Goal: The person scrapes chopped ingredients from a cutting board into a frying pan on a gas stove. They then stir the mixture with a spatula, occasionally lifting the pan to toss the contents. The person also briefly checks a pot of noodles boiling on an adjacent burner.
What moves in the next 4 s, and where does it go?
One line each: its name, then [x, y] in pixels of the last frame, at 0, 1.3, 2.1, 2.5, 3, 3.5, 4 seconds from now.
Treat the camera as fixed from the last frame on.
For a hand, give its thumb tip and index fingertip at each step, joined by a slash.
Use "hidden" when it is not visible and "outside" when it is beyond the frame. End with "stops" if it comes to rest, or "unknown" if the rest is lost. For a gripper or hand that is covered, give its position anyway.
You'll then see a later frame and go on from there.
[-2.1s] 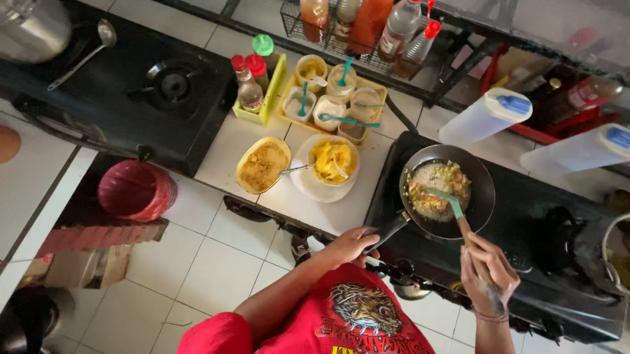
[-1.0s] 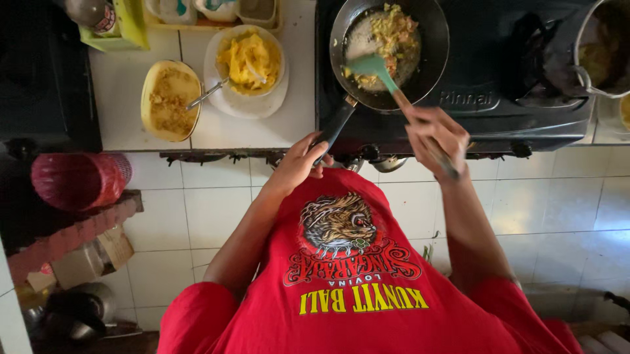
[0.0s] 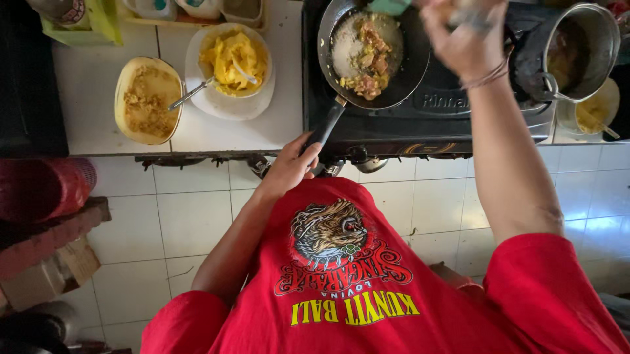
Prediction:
green spatula with wooden handle: [425, 5] [408, 83] [392, 84] [408, 98] [425, 92] [412, 117] [423, 110]
left hand: [318, 144]/[324, 141] [319, 147]/[323, 139] [312, 151]/[316, 140] [301, 144]/[309, 137] [295, 159]/[302, 165] [363, 155]/[367, 162] [343, 167]/[346, 168]
right hand: [419, 25]/[422, 27] [414, 109]/[423, 115] [397, 103]/[404, 109] [410, 122]/[419, 129] [418, 111]/[426, 116] [414, 136]/[427, 139] [431, 147]/[451, 123]

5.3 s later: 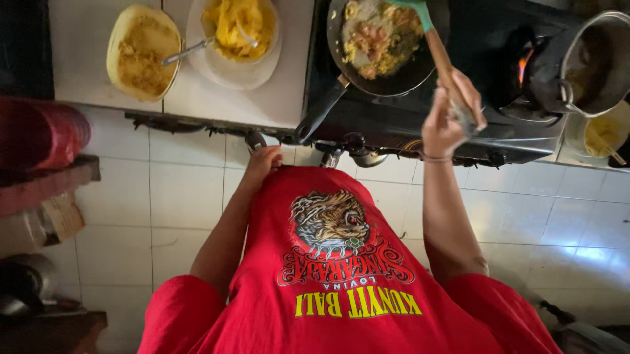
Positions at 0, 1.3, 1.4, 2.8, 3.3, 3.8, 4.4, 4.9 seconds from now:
green spatula with wooden handle: [440, 57] [437, 83] [449, 85] [427, 106] [422, 109] [495, 61] outside [419, 35]
left hand: [277, 148]/[281, 148] [260, 156]/[262, 158] [260, 155]/[262, 157] [252, 152]/[254, 152] [253, 156]/[256, 157] [253, 154]/[254, 155] [247, 157]/[250, 157] [247, 154]/[250, 153]
right hand: [437, 88]/[449, 77] [443, 114]/[456, 103] [450, 117]/[464, 106] [429, 137]/[441, 128] [426, 141]/[438, 133] [521, 84]/[527, 78] outside [421, 68]/[429, 59]

